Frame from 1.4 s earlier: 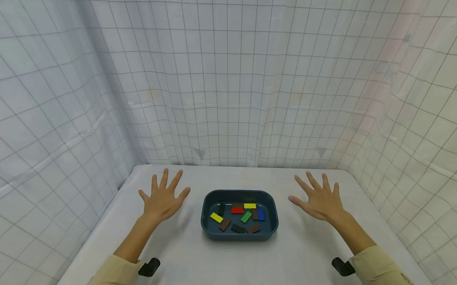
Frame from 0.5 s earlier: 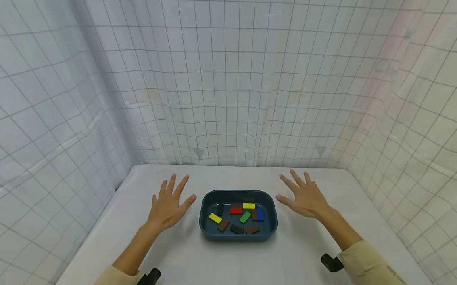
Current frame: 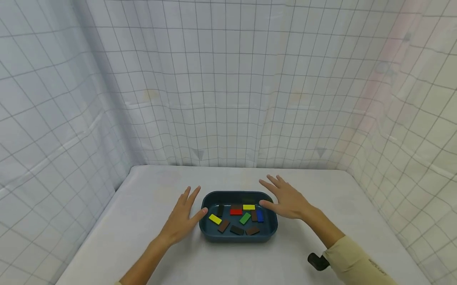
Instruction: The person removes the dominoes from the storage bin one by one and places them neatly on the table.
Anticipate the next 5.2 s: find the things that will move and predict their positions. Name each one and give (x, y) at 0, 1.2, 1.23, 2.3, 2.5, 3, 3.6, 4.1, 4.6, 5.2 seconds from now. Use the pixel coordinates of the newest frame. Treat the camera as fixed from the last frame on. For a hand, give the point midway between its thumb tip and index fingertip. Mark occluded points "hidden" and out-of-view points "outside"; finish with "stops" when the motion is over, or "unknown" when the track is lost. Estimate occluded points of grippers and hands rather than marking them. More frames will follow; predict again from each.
black domino: (237, 230) (237, 230) (237, 230) (234, 221) (238, 215) (256, 194) (277, 191) (283, 198) (285, 200) (286, 202)
left hand: (196, 198) (197, 216) stops
right hand: (253, 191) (224, 220) (224, 221) (227, 222) (231, 215) (247, 196) (269, 189) (276, 197) stops

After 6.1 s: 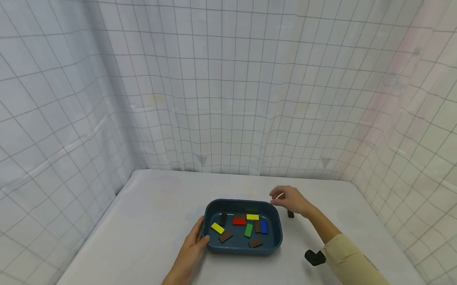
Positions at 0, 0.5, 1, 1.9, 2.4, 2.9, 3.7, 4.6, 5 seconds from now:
brown domino: (226, 236) (226, 236) (226, 236) (226, 229) (225, 219) (240, 205) (271, 199) (292, 205) (299, 210)
right hand: (263, 199) (236, 208) (220, 224) (220, 230) (221, 220) (233, 207) (265, 200) (286, 207) (293, 211)

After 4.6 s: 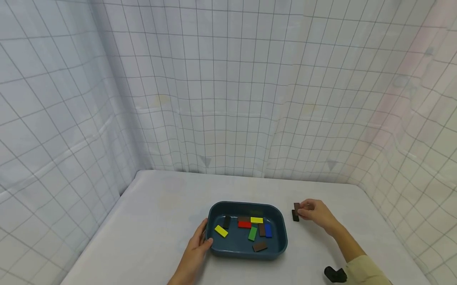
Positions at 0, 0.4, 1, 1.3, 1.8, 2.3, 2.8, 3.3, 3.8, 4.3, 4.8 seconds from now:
brown domino: (297, 208) (305, 214) stops
right hand: (291, 210) (298, 215) (300, 217) (300, 217) (295, 212) (282, 206) (266, 207) (246, 213) (237, 220) (236, 222) (234, 227)

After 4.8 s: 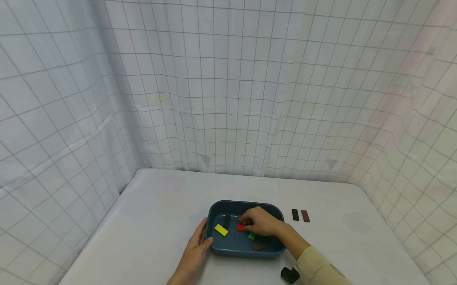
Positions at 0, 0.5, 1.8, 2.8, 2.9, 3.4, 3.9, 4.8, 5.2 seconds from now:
red domino: (242, 228) (242, 229) (245, 210) (275, 203) (279, 203) (296, 206) (312, 211) (316, 217) (317, 218)
right hand: (233, 226) (234, 228) (238, 209) (268, 202) (271, 202) (288, 205) (303, 210) (310, 217) (311, 218)

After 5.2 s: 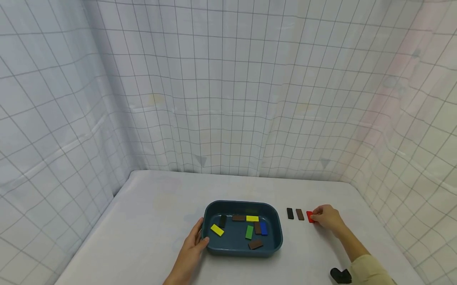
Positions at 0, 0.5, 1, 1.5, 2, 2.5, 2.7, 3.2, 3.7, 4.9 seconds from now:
yellow domino: (217, 230) (217, 230) (217, 230) (217, 230) (217, 230) (217, 230) (217, 230) (217, 230) (216, 228) (222, 219)
right hand: (305, 216) (304, 211) (291, 205) (272, 201) (254, 204) (233, 211) (227, 214) (214, 220) (207, 228) (211, 217)

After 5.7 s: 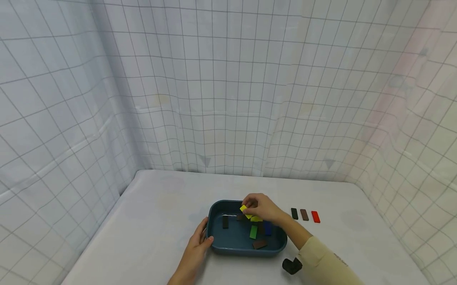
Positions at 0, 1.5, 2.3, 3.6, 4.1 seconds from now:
yellow domino: (246, 211) (299, 204) (321, 212) (327, 217) (328, 218)
right hand: (235, 209) (289, 201) (311, 209) (317, 214) (316, 209)

